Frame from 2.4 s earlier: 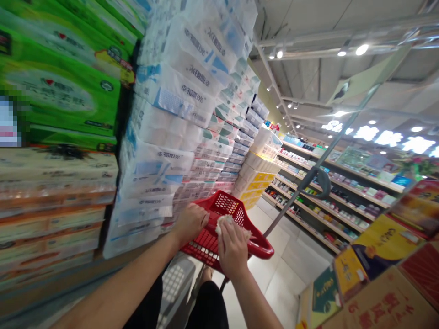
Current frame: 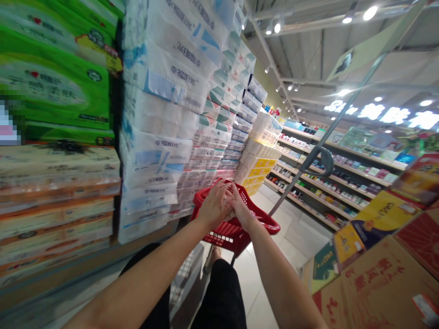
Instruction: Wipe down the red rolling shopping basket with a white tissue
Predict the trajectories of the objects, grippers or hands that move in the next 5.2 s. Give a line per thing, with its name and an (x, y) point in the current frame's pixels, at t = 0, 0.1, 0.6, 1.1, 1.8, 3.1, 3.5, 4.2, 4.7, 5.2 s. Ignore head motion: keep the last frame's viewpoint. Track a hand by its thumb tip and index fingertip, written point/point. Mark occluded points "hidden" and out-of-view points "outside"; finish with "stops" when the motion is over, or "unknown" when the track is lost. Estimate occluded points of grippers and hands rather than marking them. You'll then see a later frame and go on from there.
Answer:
left hand: (229, 200)/(230, 186) (239, 211)/(240, 197) (230, 207)/(226, 209) (226, 209)/(225, 206) (224, 210)/(221, 211) (220, 213)/(218, 212) (221, 210)/(218, 212) (227, 210)/(220, 211) stops
right hand: (230, 199)/(232, 181) (239, 195)/(241, 181) (242, 205)/(239, 208) (242, 205)/(241, 209) (243, 206)/(242, 211) (247, 214)/(244, 209) stops

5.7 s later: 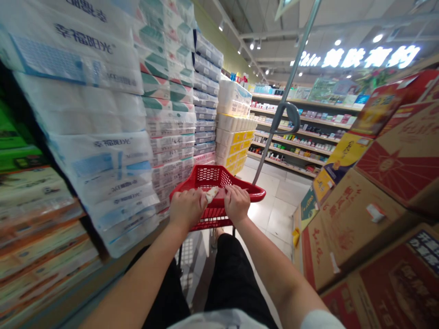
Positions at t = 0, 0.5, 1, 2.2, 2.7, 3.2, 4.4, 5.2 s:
white tissue: (211, 194) (210, 195) (211, 198) (212, 179) (215, 193) (217, 186) stops
red rolling shopping basket: (213, 197) (212, 197) (213, 196) (215, 194) (215, 194) (215, 189) (212, 188) (211, 186)
left hand: (205, 196)/(200, 197) (205, 199)/(202, 196) (206, 200)/(204, 194) (211, 183)/(209, 178) (211, 183)/(215, 177) unknown
right hand: (228, 192)/(225, 187) (228, 191)/(225, 187) (228, 191)/(225, 186) (229, 188)/(227, 178) (217, 195)/(220, 182) (214, 188)/(218, 183) (220, 179)/(220, 184) (218, 182)/(219, 184)

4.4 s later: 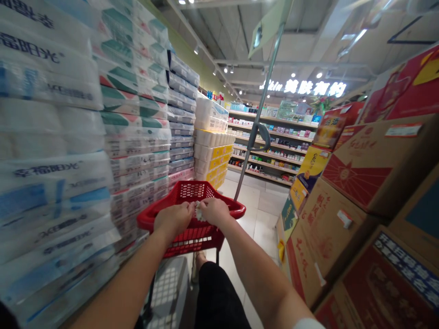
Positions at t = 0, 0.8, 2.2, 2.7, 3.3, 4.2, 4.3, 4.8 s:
right hand: (201, 203)/(201, 209) (199, 207)/(200, 210) (198, 206)/(198, 207) (205, 207)/(203, 205) (209, 206)/(208, 205) (209, 208)/(206, 203) (209, 207)/(208, 206) (210, 204)/(207, 208)

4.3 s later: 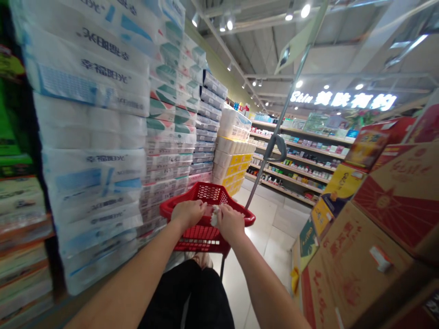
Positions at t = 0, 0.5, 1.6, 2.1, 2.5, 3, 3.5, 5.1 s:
white tissue: (215, 216) (217, 216) (221, 219) (225, 217) (209, 219) (213, 216) stops
right hand: (220, 209)/(218, 209) (220, 207)/(217, 210) (222, 207)/(224, 212) (228, 204)/(227, 210) (209, 208)/(211, 210) (216, 206)/(216, 209) (210, 200)/(212, 204) (215, 208)/(213, 206)

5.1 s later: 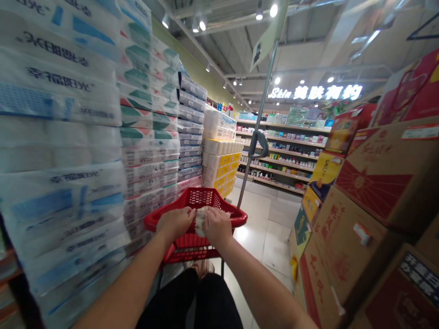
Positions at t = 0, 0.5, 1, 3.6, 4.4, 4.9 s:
red rolling shopping basket: (196, 223) (194, 223) (193, 224) (191, 226) stops
left hand: (196, 210)/(191, 216) (194, 211)/(189, 216) (192, 211)/(186, 216) (187, 210)/(184, 218) (184, 210)/(182, 218) (183, 210)/(181, 217)
right hand: (206, 213)/(204, 212) (208, 209)/(209, 212) (206, 206)/(207, 212) (198, 206)/(201, 212) (205, 221)/(201, 215) (207, 216)/(206, 213)

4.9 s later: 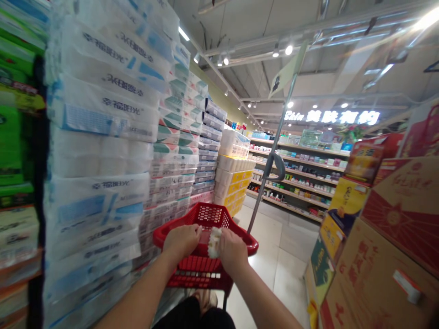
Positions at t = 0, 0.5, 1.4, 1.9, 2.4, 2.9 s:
white tissue: (214, 243) (219, 239) (225, 244) (225, 246) (226, 249) (230, 252)
right hand: (224, 236)/(222, 234) (227, 235)/(227, 236) (233, 235)/(234, 244) (233, 238)/(234, 246) (234, 240)/(234, 245) (237, 243)/(236, 245)

